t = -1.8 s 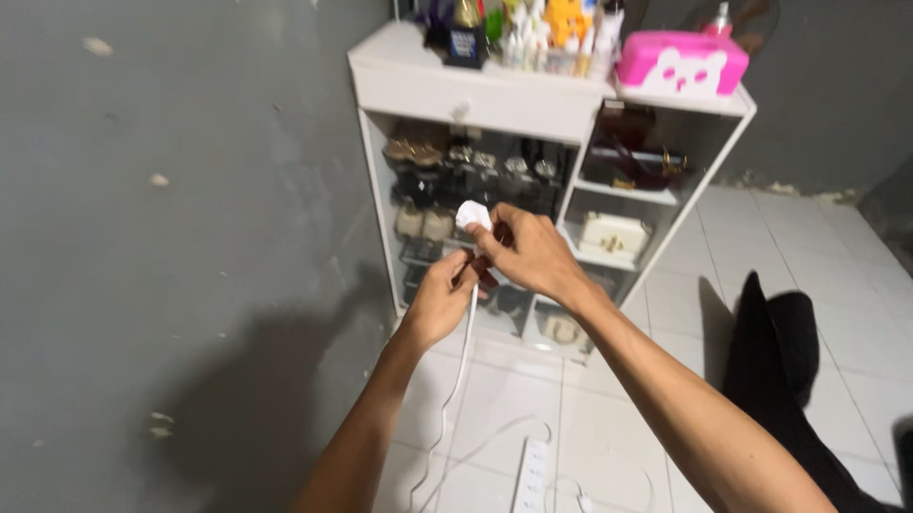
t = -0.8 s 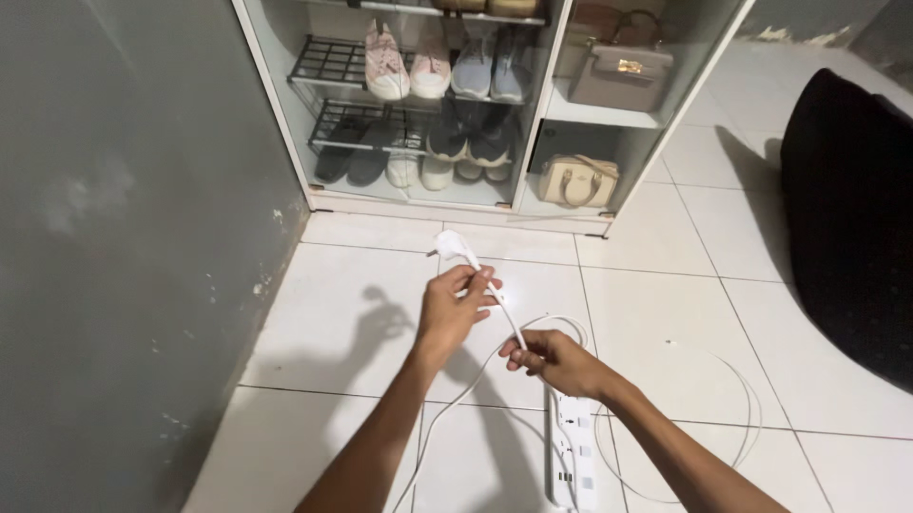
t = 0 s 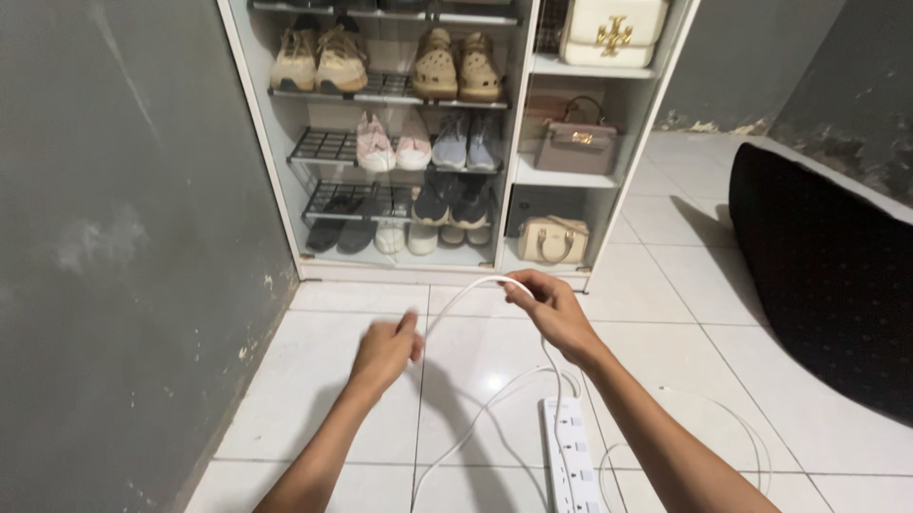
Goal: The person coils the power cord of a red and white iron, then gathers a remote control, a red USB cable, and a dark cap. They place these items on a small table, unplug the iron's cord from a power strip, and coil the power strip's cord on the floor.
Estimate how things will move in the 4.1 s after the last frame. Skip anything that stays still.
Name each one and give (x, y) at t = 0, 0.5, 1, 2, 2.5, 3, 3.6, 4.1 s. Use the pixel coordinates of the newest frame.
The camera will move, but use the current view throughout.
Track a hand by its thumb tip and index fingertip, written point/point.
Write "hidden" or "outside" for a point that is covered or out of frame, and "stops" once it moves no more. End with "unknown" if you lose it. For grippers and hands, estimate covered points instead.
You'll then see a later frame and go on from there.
white power strip with cord: (572, 459) (567, 475) (578, 484) (566, 475) (567, 472) (568, 473) (571, 488) (572, 476)
left hand: (418, 312)/(421, 350) (494, 335)/(504, 332) (444, 281)/(459, 295) (417, 286)/(468, 318) (481, 306)/(499, 319) (426, 266)/(443, 293) (342, 257)/(374, 271) (467, 291)/(477, 332)
right hand: (508, 286)/(501, 286) (493, 288)/(484, 300) (504, 347)/(476, 380) (490, 301)/(486, 297) (516, 289)/(518, 283) (502, 320)/(495, 299) (490, 359)/(487, 338) (480, 343)/(483, 325)

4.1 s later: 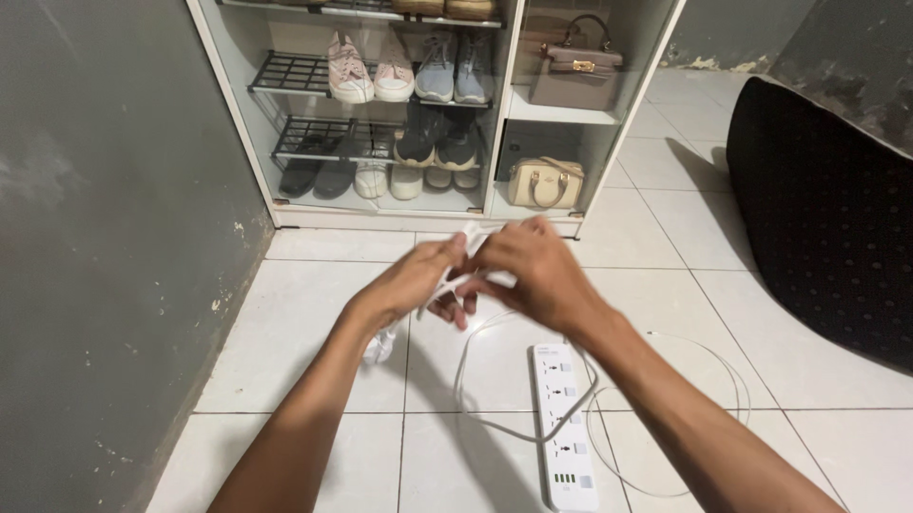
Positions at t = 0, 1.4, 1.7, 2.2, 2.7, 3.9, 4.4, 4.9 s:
white power strip with cord: (565, 425) (564, 425) (564, 422) (561, 420) (565, 422) (561, 469) (581, 466) (530, 417)
left hand: (455, 234)/(466, 278) (357, 157)/(400, 202) (466, 242)/(460, 294) (467, 232)/(453, 291) (393, 153)/(415, 209) (469, 275)/(440, 320) (450, 187)/(448, 232) (297, 157)/(328, 193)
right hand: (469, 290)/(472, 270) (482, 292)/(464, 286) (486, 293)/(475, 287) (508, 250)/(488, 268) (512, 316)/(513, 310) (468, 307)/(480, 296) (484, 380)/(482, 373) (470, 347)/(470, 343)

